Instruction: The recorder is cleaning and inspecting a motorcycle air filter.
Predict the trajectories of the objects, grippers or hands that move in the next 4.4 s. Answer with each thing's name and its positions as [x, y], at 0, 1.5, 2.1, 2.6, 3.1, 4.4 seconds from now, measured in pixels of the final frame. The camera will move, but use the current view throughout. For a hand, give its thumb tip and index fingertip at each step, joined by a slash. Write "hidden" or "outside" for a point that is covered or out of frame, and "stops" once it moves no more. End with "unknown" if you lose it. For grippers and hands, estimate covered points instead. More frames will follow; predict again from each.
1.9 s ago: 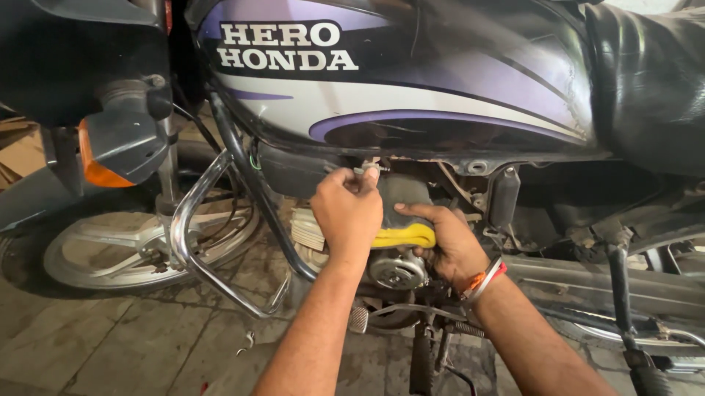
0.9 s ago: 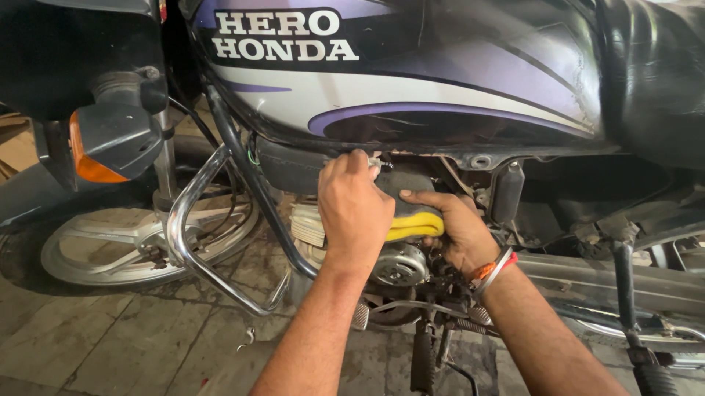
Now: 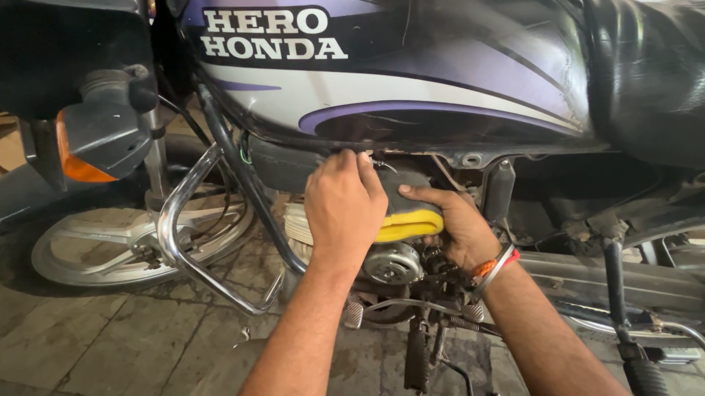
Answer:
yellow and grey foam air filter: [409, 207] [405, 202] [392, 205] [391, 204] [391, 208] [398, 204]
left hand: [366, 158]/[361, 170] [382, 184]/[381, 187] [373, 195]/[373, 199] [372, 195]/[372, 200] [374, 181]/[374, 193] [376, 183]/[372, 188]
right hand: [406, 190]/[408, 196] [423, 189]/[410, 194] [405, 200]/[408, 181] [402, 203]/[404, 177] [398, 206]/[404, 176] [401, 196]/[414, 171]

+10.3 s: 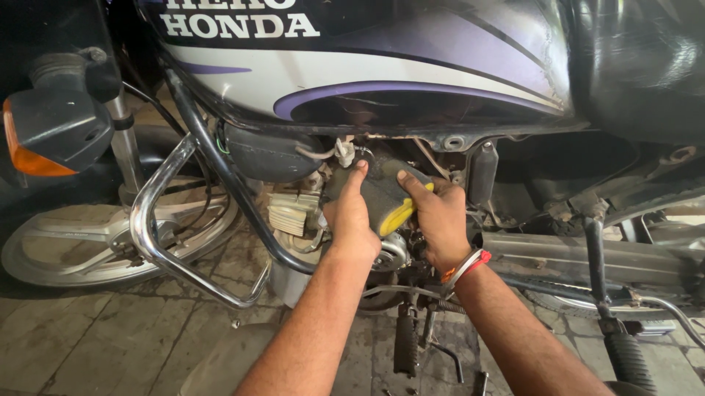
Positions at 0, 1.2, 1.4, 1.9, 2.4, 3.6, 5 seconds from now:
yellow and grey foam air filter: [384, 195] [387, 193] [388, 195] [387, 196] [386, 196] [443, 268] [487, 262]
left hand: [362, 163]/[358, 178] [345, 156]/[325, 176] [350, 136]/[349, 161] [346, 141]/[344, 162] [344, 140]/[345, 161] [437, 252]/[409, 220] [483, 268]/[470, 230]
right hand: [403, 174]/[402, 192] [404, 173]/[405, 196] [404, 174]/[404, 194] [404, 174]/[405, 195] [404, 175]/[404, 195] [467, 256]/[458, 260] [499, 249]/[513, 239]

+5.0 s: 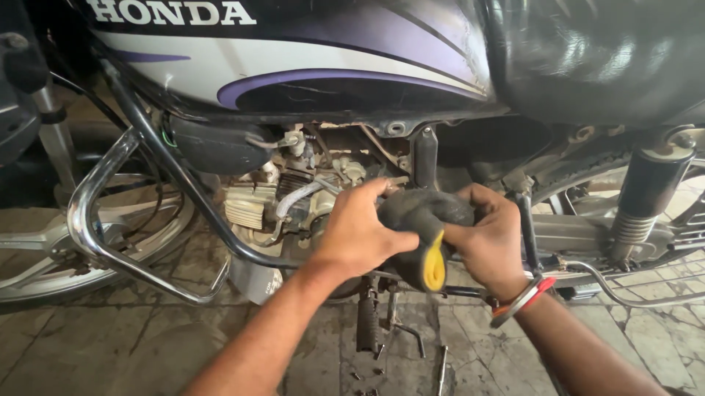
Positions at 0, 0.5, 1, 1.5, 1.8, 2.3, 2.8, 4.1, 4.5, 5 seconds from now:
yellow and grey foam air filter: [423, 234] [401, 209] [409, 213] [428, 215] [413, 239] [406, 224] [418, 224] [347, 211] [338, 204] [335, 187]
left hand: [417, 239]/[405, 206] [376, 202]/[372, 192] [372, 229]/[378, 207] [431, 236]/[382, 197] [383, 213]/[371, 197] [382, 211]/[353, 183] [403, 254]/[362, 185] [312, 196]/[302, 173] [288, 147]/[290, 165] [289, 144]/[281, 152]
right hand: [435, 223]/[445, 213] [408, 242]/[433, 216] [421, 236]/[444, 234] [451, 210]/[468, 207] [426, 222]/[418, 210] [413, 219]/[393, 224] [428, 204]/[402, 201] [350, 243]/[347, 224] [339, 210]/[336, 203] [329, 180]/[329, 173]

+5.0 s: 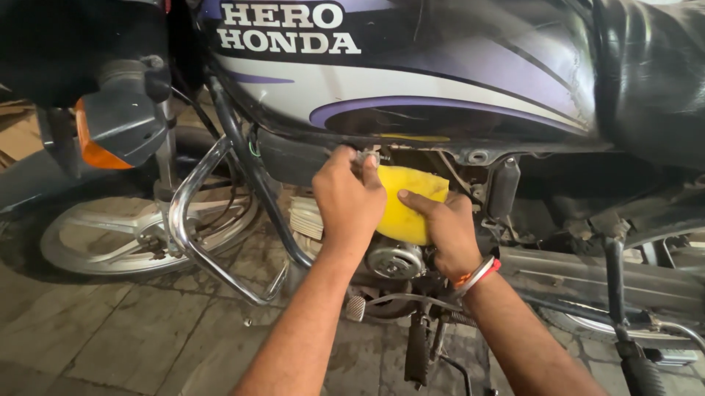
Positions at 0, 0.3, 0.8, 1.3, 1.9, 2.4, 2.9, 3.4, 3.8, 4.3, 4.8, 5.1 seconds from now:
left hand: [372, 158]/[362, 164] [373, 162]/[363, 154] [369, 174]/[367, 156] [380, 177]/[352, 179] [389, 187]/[389, 192] [379, 196]/[396, 202] [383, 176]/[390, 183] [392, 189]/[394, 181] [395, 193]/[398, 186] [389, 180]/[397, 178] [393, 187]/[402, 175] [387, 179]/[409, 177]
right hand: [404, 195]/[402, 189] [403, 190]/[402, 183] [406, 188]/[405, 183] [409, 186]/[409, 182] [427, 194]/[451, 188] [415, 198]/[429, 178] [413, 188]/[407, 193] [420, 201]/[421, 188] [418, 189]/[414, 186] [429, 179]/[410, 172] [433, 203]/[419, 175] [432, 206]/[404, 190]

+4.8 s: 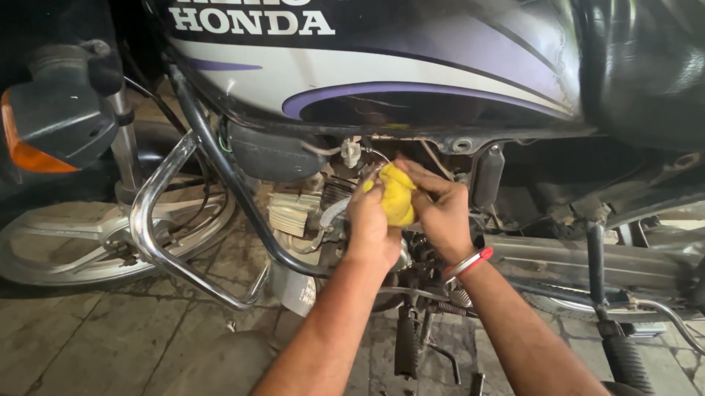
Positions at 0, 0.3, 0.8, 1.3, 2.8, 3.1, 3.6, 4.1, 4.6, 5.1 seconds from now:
left hand: [374, 180]/[383, 167] [367, 172]/[391, 169] [370, 173]/[387, 168] [378, 168]/[389, 167] [373, 167]/[379, 167] [368, 171]/[377, 176] [388, 174]/[393, 177] [370, 170]/[367, 172] [387, 182]/[387, 176] [363, 174]/[382, 179]
right hand: [416, 195]/[401, 167] [415, 198]/[386, 184] [401, 175]/[402, 168] [409, 173]/[398, 169] [391, 189]/[410, 175] [391, 196]/[418, 171] [409, 185]/[405, 168] [404, 190]/[413, 174] [409, 184]/[405, 185] [422, 199]/[418, 182]

